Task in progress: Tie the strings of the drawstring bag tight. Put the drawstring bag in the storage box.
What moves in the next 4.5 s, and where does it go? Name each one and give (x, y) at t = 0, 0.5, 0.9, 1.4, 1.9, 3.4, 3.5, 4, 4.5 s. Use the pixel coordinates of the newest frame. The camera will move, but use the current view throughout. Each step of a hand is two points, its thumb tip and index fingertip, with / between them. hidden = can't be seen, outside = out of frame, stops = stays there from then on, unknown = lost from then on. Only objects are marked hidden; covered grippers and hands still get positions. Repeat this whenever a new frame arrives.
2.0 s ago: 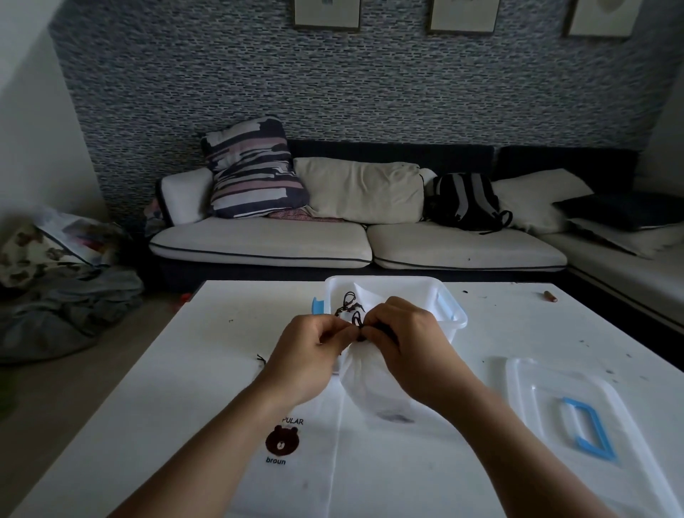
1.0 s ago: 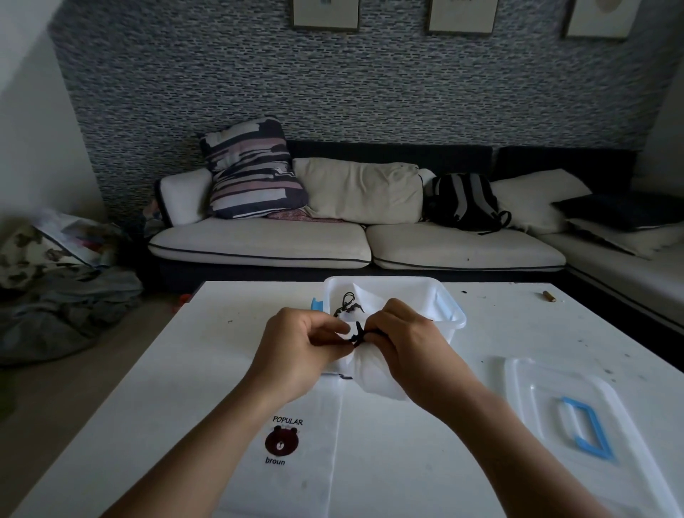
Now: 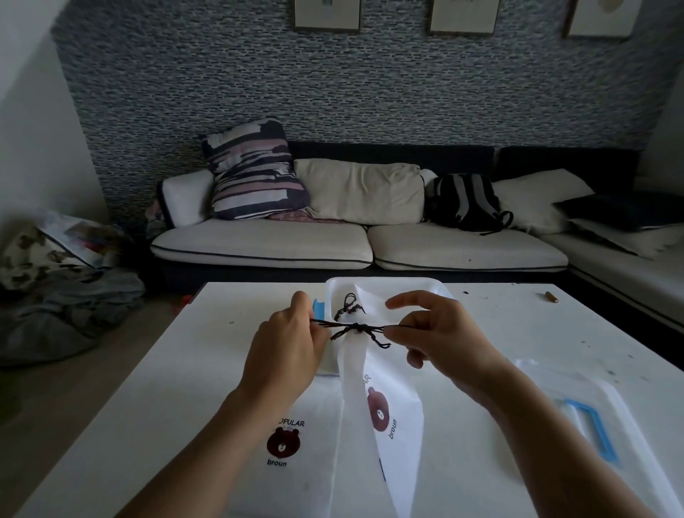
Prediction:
white drawstring bag with bear print: (383, 411) (388, 312) (377, 288) (383, 291) (384, 298) (368, 300) stops
white drawstring bag with bear print: (285, 442) (285, 442) (285, 442) (285, 442) (285, 442) (276, 451) (274, 451) (341, 380) (358, 419)
left hand: (320, 320)/(309, 322) (339, 306)/(359, 302) (357, 302)/(361, 307) (364, 303)/(326, 275) (362, 326)/(363, 307) (307, 348)/(297, 328) (310, 350)/(296, 330) (307, 322)/(311, 335) (287, 310)/(297, 303)
right hand: (387, 332)/(388, 309) (382, 332)/(383, 315) (393, 265)/(380, 268) (412, 290)/(431, 286) (415, 294)/(420, 293) (328, 395)/(333, 386) (330, 397)/(335, 393) (393, 330)/(399, 341) (449, 347)/(430, 343)

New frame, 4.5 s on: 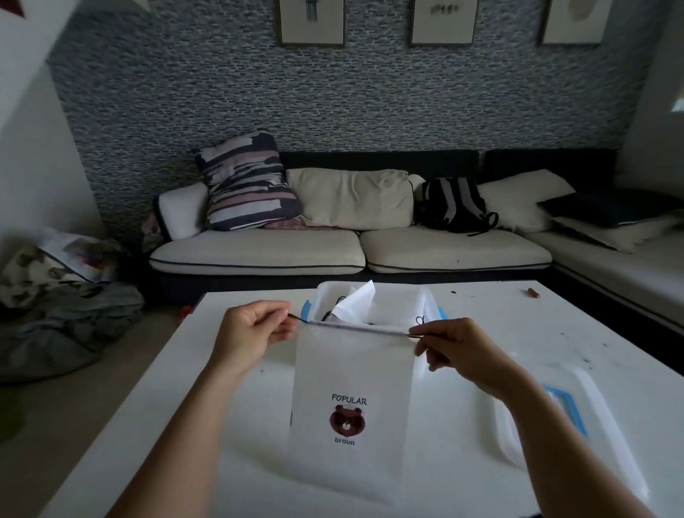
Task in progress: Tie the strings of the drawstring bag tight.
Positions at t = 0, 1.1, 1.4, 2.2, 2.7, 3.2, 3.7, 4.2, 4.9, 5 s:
white drawstring bag with bear print: (349, 408) (333, 356) (346, 356) (359, 402) (355, 422) (357, 436) (344, 414) (344, 401) (367, 354) (368, 361)
left hand: (283, 315)/(292, 308) (227, 299)/(221, 304) (195, 306)/(189, 309) (324, 300)/(325, 285) (356, 314)/(367, 325) (368, 324)/(373, 347) (348, 312)/(363, 315) (333, 295)/(350, 291) (251, 296)/(263, 304) (264, 292)/(279, 304)
right hand: (430, 341)/(413, 339) (438, 295)/(455, 304) (469, 305)/(479, 308) (408, 287)/(400, 279) (359, 302)/(353, 305) (355, 306)/(348, 318) (342, 352)/(350, 358) (356, 299)/(340, 344) (429, 287)/(425, 298) (399, 298)/(393, 319)

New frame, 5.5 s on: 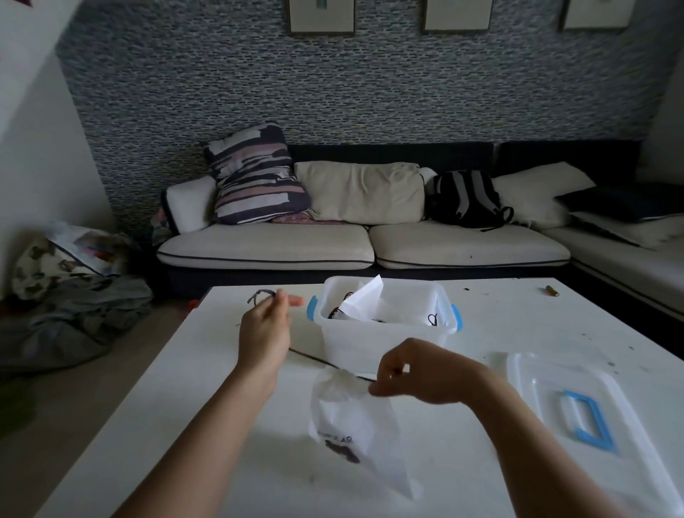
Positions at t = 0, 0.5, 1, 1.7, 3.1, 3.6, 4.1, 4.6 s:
white drawstring bag with bear print: (358, 429) (384, 381) (356, 371) (354, 400) (367, 414) (362, 405) stops
left hand: (281, 287)/(304, 301) (355, 331)/(331, 342) (343, 317)/(350, 339) (345, 326)/(362, 341) (361, 328)/(377, 337) (359, 337)/(375, 342) (366, 333)/(379, 333) (364, 338)/(368, 336)
right hand: (367, 389)/(389, 392) (391, 327)/(392, 340) (387, 337)/(384, 350) (378, 326)/(375, 340) (386, 307)/(396, 318) (379, 314)/(372, 328) (392, 309)/(389, 321) (390, 314)/(391, 323)

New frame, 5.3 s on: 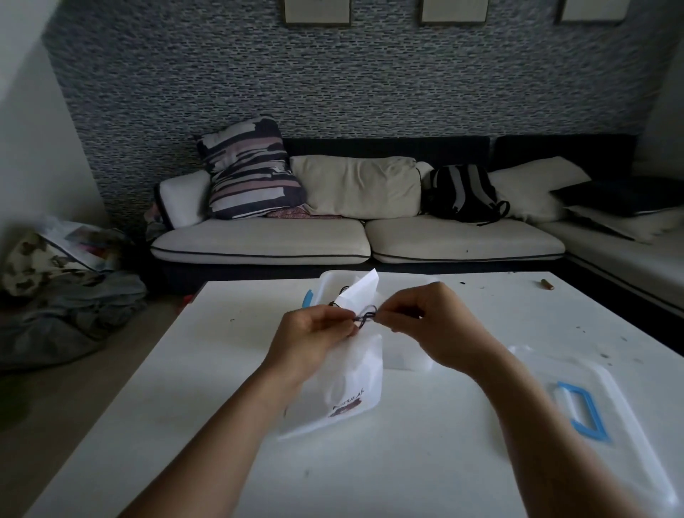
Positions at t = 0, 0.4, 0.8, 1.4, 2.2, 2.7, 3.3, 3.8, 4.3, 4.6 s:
white drawstring bag with bear print: (340, 382) (386, 413) (389, 415) (362, 378) (355, 389) (360, 373) (346, 374) (345, 381) (351, 386) (372, 357)
left hand: (352, 326)/(355, 316) (378, 339)/(390, 338) (375, 329)/(383, 338) (346, 312)/(358, 316) (368, 308)/(371, 315) (358, 304)/(369, 311) (354, 308)/(360, 307) (362, 313)/(370, 310) (364, 312)/(374, 310) (354, 317)/(373, 309)
right hand: (379, 317)/(382, 330) (372, 311)/(371, 318) (380, 303)/(370, 301) (379, 309)/(377, 318) (366, 312)/(367, 326) (372, 313)/(368, 317) (369, 322)/(363, 321) (370, 327)/(366, 329) (366, 332)/(390, 320) (367, 324)/(397, 321)

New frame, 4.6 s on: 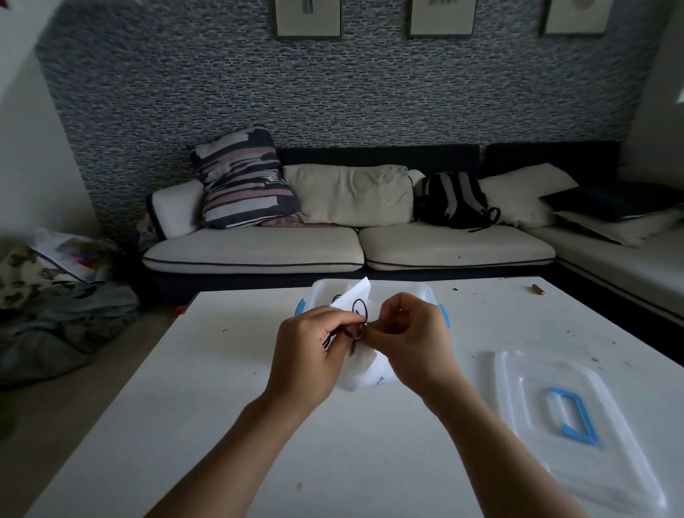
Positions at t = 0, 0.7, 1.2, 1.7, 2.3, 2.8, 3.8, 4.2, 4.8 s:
white drawstring bag with bear print: (361, 366) (345, 392) (363, 429) (356, 383) (355, 406) (346, 394) (344, 389) (335, 385) (346, 389)
left hand: (343, 327)/(362, 319) (344, 320)/(358, 318) (351, 323)/(361, 322) (354, 327)/(363, 327) (350, 325)/(357, 327) (344, 327)/(350, 324) (342, 321)/(348, 317) (341, 321)/(348, 316) (342, 314)/(345, 308)
right hand: (356, 334)/(386, 330) (358, 327)/(366, 311) (361, 335)/(359, 314) (379, 336)/(368, 306) (373, 327)/(370, 335) (371, 317)/(377, 346) (363, 332)/(355, 337) (363, 336)/(353, 340) (378, 316)/(381, 329)

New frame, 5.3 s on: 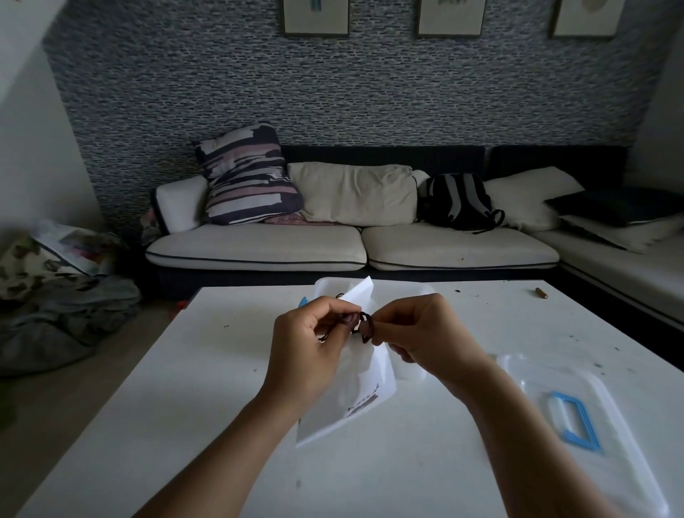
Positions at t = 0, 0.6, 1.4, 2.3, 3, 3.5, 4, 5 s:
white drawstring bag with bear print: (351, 387) (350, 380) (341, 385) (371, 413) (376, 395) (369, 409) (361, 404) (325, 406)
left hand: (346, 318)/(358, 312) (354, 322)/(366, 315) (349, 325)/(361, 315) (369, 318)/(372, 314) (357, 314)/(364, 306) (358, 315)/(361, 306) (360, 323)/(372, 317) (353, 325)/(357, 319)
right hand: (369, 329)/(372, 340) (359, 333)/(362, 319) (357, 332)/(361, 332) (372, 333)/(372, 337) (384, 312)/(377, 320) (390, 296)/(382, 288) (364, 328)/(375, 338) (368, 315)/(371, 338)

